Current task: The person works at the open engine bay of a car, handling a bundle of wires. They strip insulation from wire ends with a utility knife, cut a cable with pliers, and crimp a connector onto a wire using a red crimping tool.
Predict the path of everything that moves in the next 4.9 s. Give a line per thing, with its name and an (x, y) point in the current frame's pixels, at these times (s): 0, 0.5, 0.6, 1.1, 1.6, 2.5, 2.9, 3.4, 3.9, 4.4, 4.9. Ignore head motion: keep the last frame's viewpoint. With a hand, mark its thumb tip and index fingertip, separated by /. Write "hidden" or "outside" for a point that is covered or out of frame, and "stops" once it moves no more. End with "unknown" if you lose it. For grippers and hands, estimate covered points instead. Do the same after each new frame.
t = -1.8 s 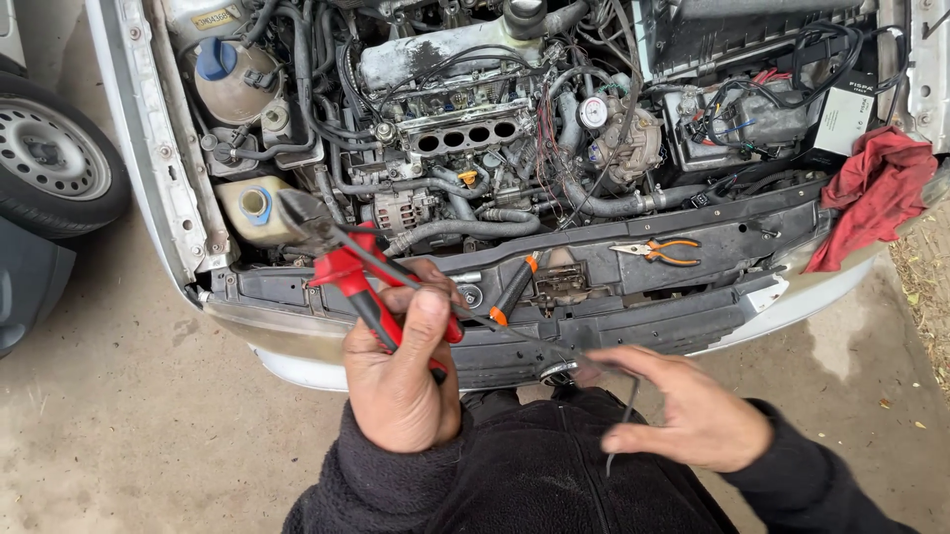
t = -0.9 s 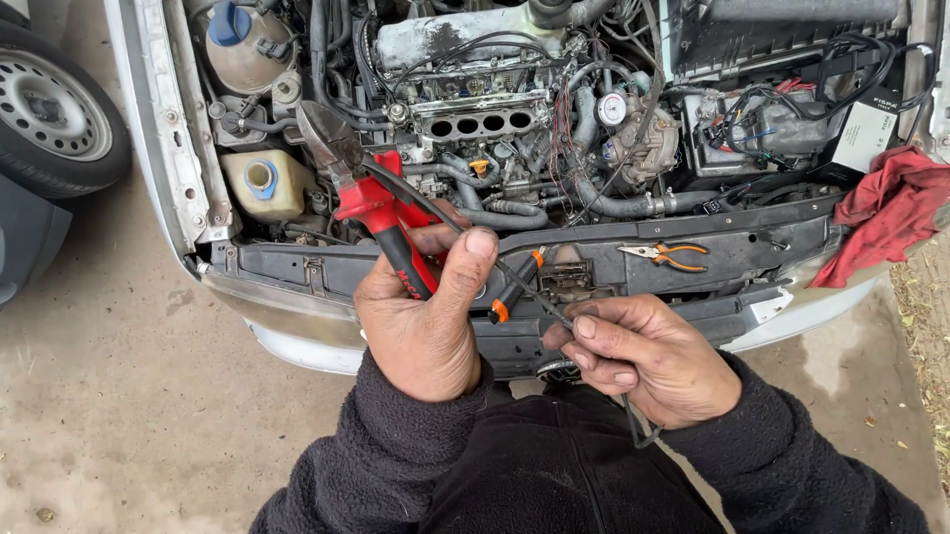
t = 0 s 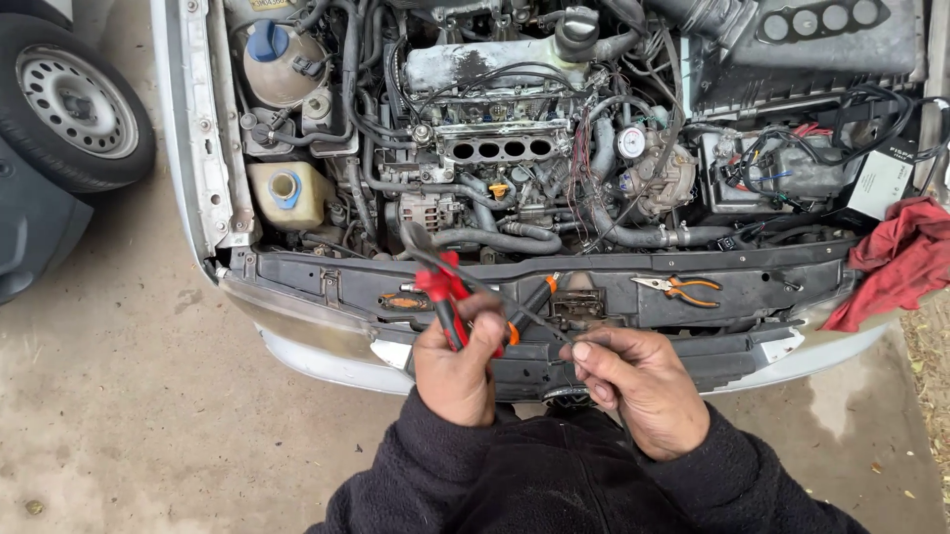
red-handled cutting pliers: (441, 282) (446, 293) (444, 288) (357, 247) (289, 243) (330, 283) (435, 309) (615, 355) (610, 366) (481, 411) (364, 281)
thin black sleeve tubing: (546, 326) (525, 339) (529, 342) (501, 330) (469, 324) (535, 344) (775, 345) (733, 420) (704, 392) (563, 388) (573, 389)
left hand: (495, 316)/(494, 305) (515, 340)/(509, 332) (510, 339)/(505, 328) (413, 283)/(410, 290) (337, 269)/(341, 272) (362, 292)/(380, 294) unknown
right hand: (583, 350)/(568, 354) (566, 367)/(552, 376) (565, 367)/(550, 377) (597, 392)/(584, 406) (636, 416)/(619, 421) (700, 381)/(698, 367) (807, 327)/(796, 308) (707, 371)/(694, 348) (686, 371)/(679, 350) (542, 372)/(534, 368) (610, 336)/(583, 331)

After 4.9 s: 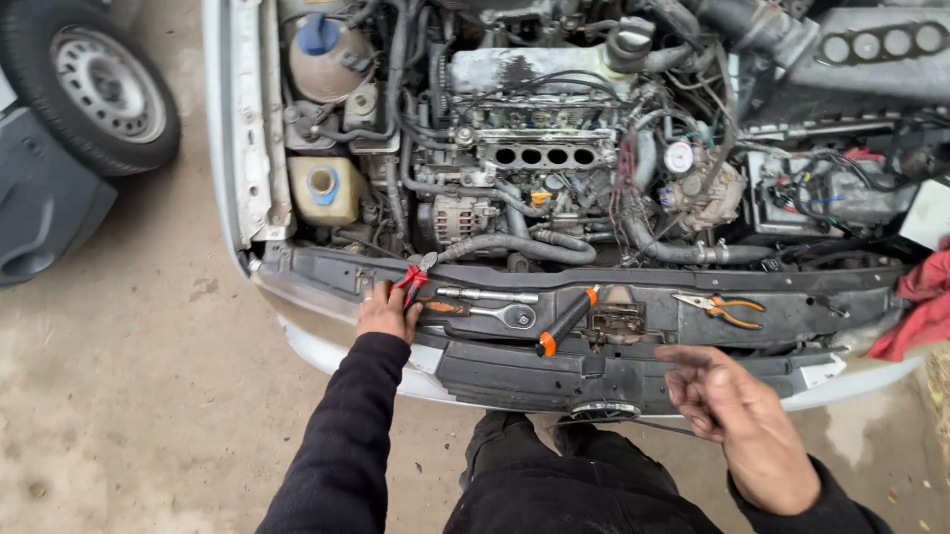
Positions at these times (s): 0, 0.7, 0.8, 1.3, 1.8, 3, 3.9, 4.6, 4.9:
thin black sleeve tubing: (653, 423) (673, 373) (646, 376) (673, 305) (617, 246) (602, 237) (608, 229) (608, 218) (610, 216)
bundle of thin red and black wires with connector: (623, 193) (623, 193) (623, 193) (623, 193) (628, 192) (625, 209) stops
left hand: (418, 306)/(399, 297) (650, 422)/(642, 398) (634, 396)/(630, 385) (665, 287)/(674, 268) (614, 244)/(612, 246) (613, 255)/(609, 257) (612, 209)/(613, 219) (613, 192)/(607, 199) (615, 191)/(611, 199)
right hand: (703, 374)/(663, 361) (763, 325)/(658, 310) (732, 331)/(661, 313) (667, 331)/(662, 320) (624, 253)/(616, 253) (621, 266)/(621, 262) stops

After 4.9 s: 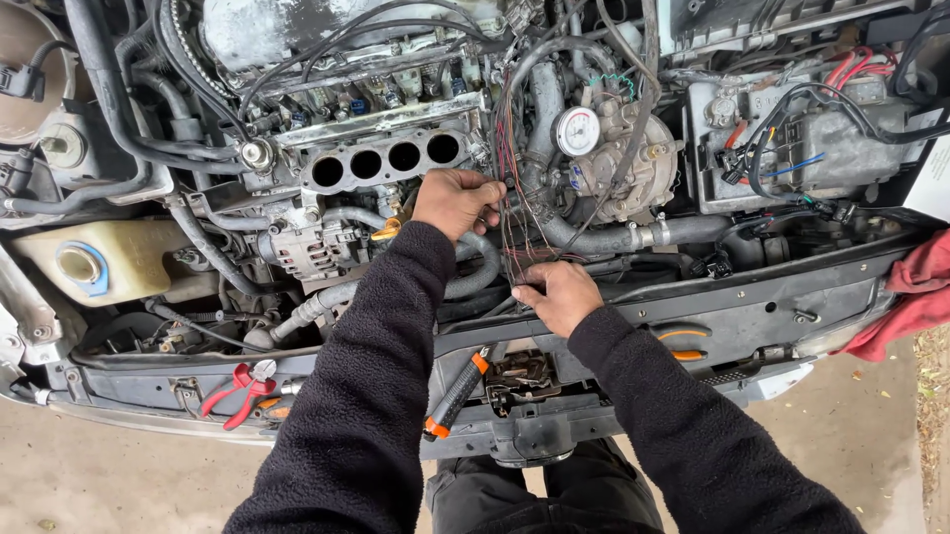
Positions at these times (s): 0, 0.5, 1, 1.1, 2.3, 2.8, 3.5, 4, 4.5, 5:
thin black sleeve tubing: (500, 223) (493, 199) (483, 195) (473, 187) (432, 244) (423, 182) (451, 251) (461, 241) (434, 181) (455, 150)
left hand: (500, 187)/(499, 195) (492, 189)/(498, 194) (479, 191)/(486, 193) (470, 192)/(480, 192) (434, 256)/(452, 246) (445, 217)/(453, 211) (485, 246)/(482, 235) (491, 240)/(487, 231) (477, 208)/(476, 202) (486, 189)/(485, 189)
right hand: (516, 293)/(523, 283) (516, 292)/(523, 283) (515, 293)/(526, 286) (514, 295)/(524, 281) (552, 352)/(538, 331) (554, 267)/(556, 257) (517, 275)/(509, 268) (511, 294)/(504, 274) (511, 286)/(508, 284) (515, 291)/(512, 288)

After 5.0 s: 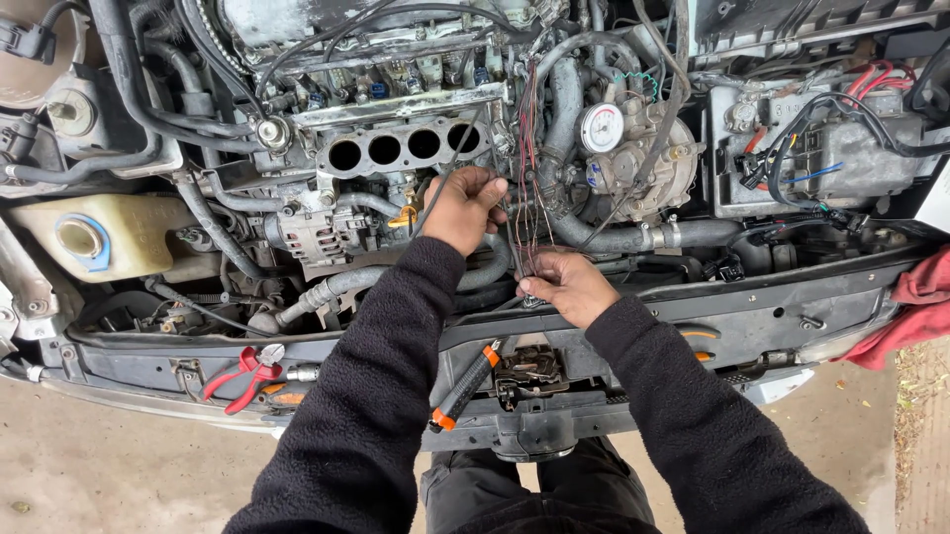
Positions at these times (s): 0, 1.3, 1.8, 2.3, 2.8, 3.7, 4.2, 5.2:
red-handled cutting pliers: (257, 368) (257, 368) (257, 368) (257, 368) (282, 348) outside outside outside
thin black sleeve tubing: (472, 141) (494, 172) (525, 368) (531, 433) (517, 490) outside outside outside
left hand: (501, 181)/(499, 182) (505, 171)/(504, 172) (523, 340)/(520, 336) (319, 408)/(302, 397) (300, 362)/(283, 364) outside outside outside
right hand: (524, 285)/(521, 282) (523, 283)/(520, 280) (545, 331)/(534, 308) (533, 425)/(523, 415) (516, 462)/(508, 458) outside outside outside

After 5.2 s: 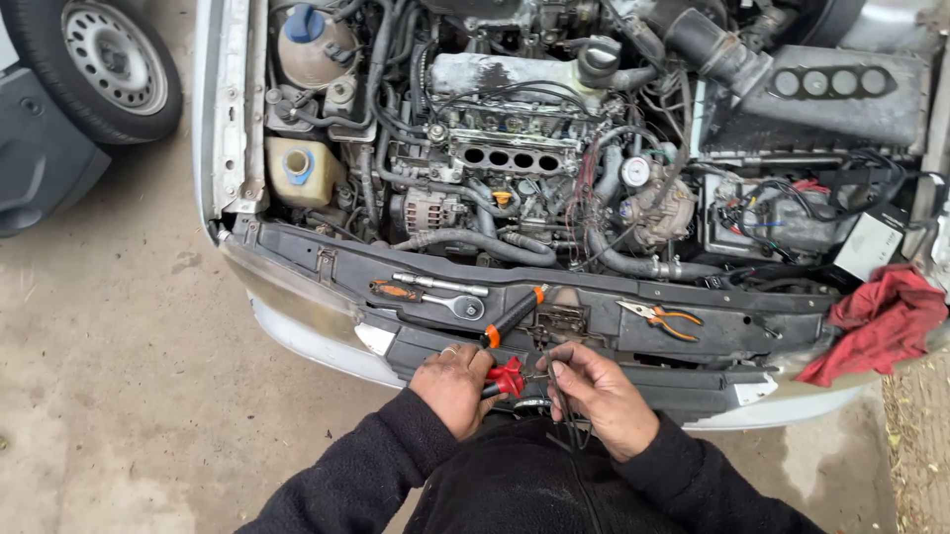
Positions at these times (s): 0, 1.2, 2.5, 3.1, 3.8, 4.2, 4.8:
red-handled cutting pliers: (505, 378) (377, 284) (363, 250) stops
thin black sleeve tubing: (561, 393) (444, 297) (575, 334) (552, 337) (553, 348) (558, 319) (526, 298)
left hand: (501, 399)/(485, 365) (413, 290)/(404, 286) (379, 281)/(358, 250) (548, 340)/(546, 339) (520, 351)/(515, 349) (478, 309)/(469, 297) (509, 299)/(505, 291)
right hand: (555, 370)/(540, 369) (471, 291)/(466, 296) (594, 307)/(586, 296) (585, 332)/(577, 318) (583, 353)/(582, 348) (581, 322)/(579, 317) (548, 301)/(547, 298)

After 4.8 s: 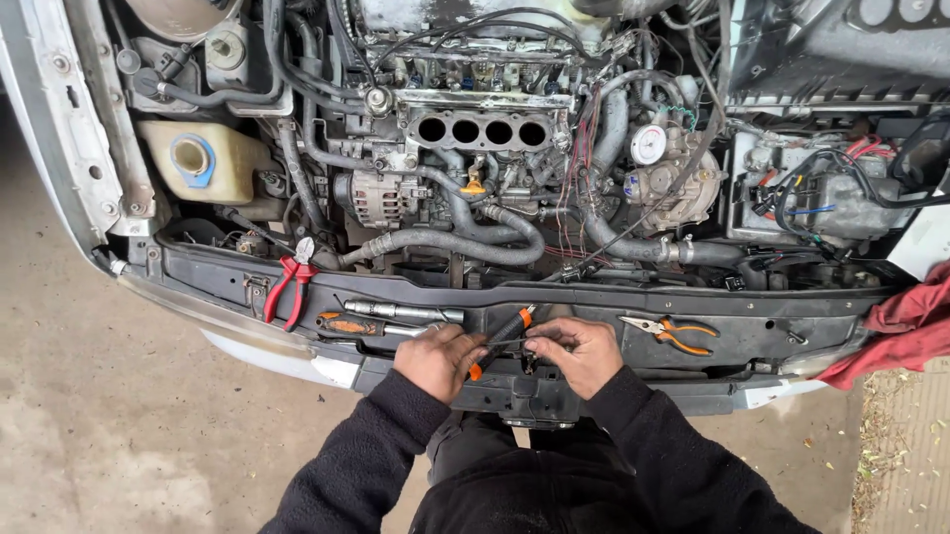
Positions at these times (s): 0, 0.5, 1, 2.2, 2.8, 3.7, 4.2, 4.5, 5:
red-handled cutting pliers: (295, 273) (295, 273) (308, 278) (306, 279) (511, 226) (531, 225) (537, 224) stops
left hand: (482, 352)/(478, 337) (447, 334)/(445, 313) (330, 307)/(301, 301) (318, 312)/(295, 306) (503, 243)/(480, 240) (519, 245)/(505, 233) (525, 243)/(510, 231) (525, 242)/(510, 230) (527, 238)/(514, 225)
right hand: (532, 344)/(531, 335) (574, 264)/(588, 247) (568, 226)/(562, 225) (576, 225)/(566, 220) (574, 227)/(564, 228) (568, 234)/(561, 232) stops

